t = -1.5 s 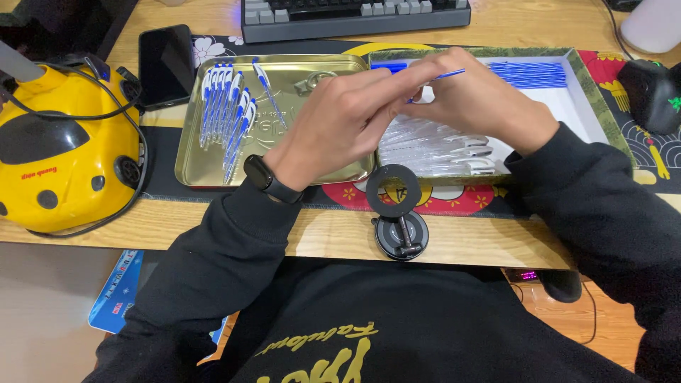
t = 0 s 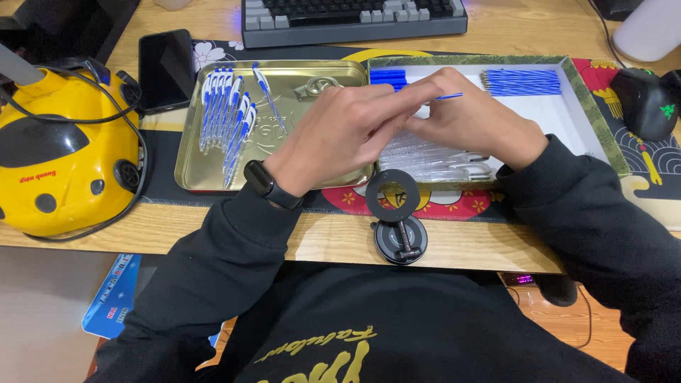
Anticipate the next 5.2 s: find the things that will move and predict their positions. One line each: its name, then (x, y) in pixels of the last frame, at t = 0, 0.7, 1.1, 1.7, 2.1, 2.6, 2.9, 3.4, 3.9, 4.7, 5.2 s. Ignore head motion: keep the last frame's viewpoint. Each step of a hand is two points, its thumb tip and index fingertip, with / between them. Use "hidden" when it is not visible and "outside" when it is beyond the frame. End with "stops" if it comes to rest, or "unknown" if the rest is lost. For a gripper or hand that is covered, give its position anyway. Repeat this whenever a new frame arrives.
blue ink refill: (436, 98) (486, 70) (507, 58) (518, 70) hidden hidden hidden hidden hidden hidden hidden
clear pen barrel with white and blue clip: (420, 111) (412, 111) (407, 111) (407, 113) (407, 113) (398, 107) (404, 114) (410, 122) (437, 105) (477, 129) (442, 131)
left hand: (404, 111)/(446, 86) (401, 118)/(422, 108) (402, 109)/(415, 99) (400, 111)/(414, 101) (402, 111)/(416, 100) (409, 115)/(394, 105) (401, 114)/(394, 110) (398, 107)/(412, 110) (419, 120)/(440, 90) (479, 138)/(446, 148) (465, 137)/(459, 139)
right hand: (399, 116)/(421, 121) (431, 114)/(425, 106) (543, 47)/(553, 46) (557, 66)/(565, 62) (568, 47)/(576, 47) (425, 116)/(414, 99) (415, 128)/(406, 113) (422, 137)/(413, 133) (518, 99)/(502, 103) (567, 126)/(549, 130) (455, 112)/(454, 127)

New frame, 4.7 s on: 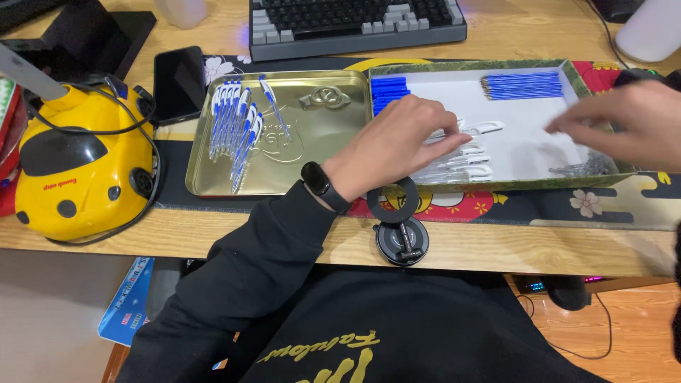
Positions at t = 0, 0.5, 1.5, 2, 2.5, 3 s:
clear pen barrel with white and blue clip: (468, 131) (437, 134) (426, 129) stops
left hand: (471, 139)/(440, 150) (457, 139)/(454, 141) (433, 131)/(419, 139) (433, 127)/(407, 146) (426, 128)/(412, 144) (425, 123)/(403, 143)
right hand: (563, 126)/(546, 130) (449, 116)/(449, 130) (434, 122)/(433, 126) (433, 127)/(428, 130) (434, 127)/(428, 126) (432, 126)/(455, 144)

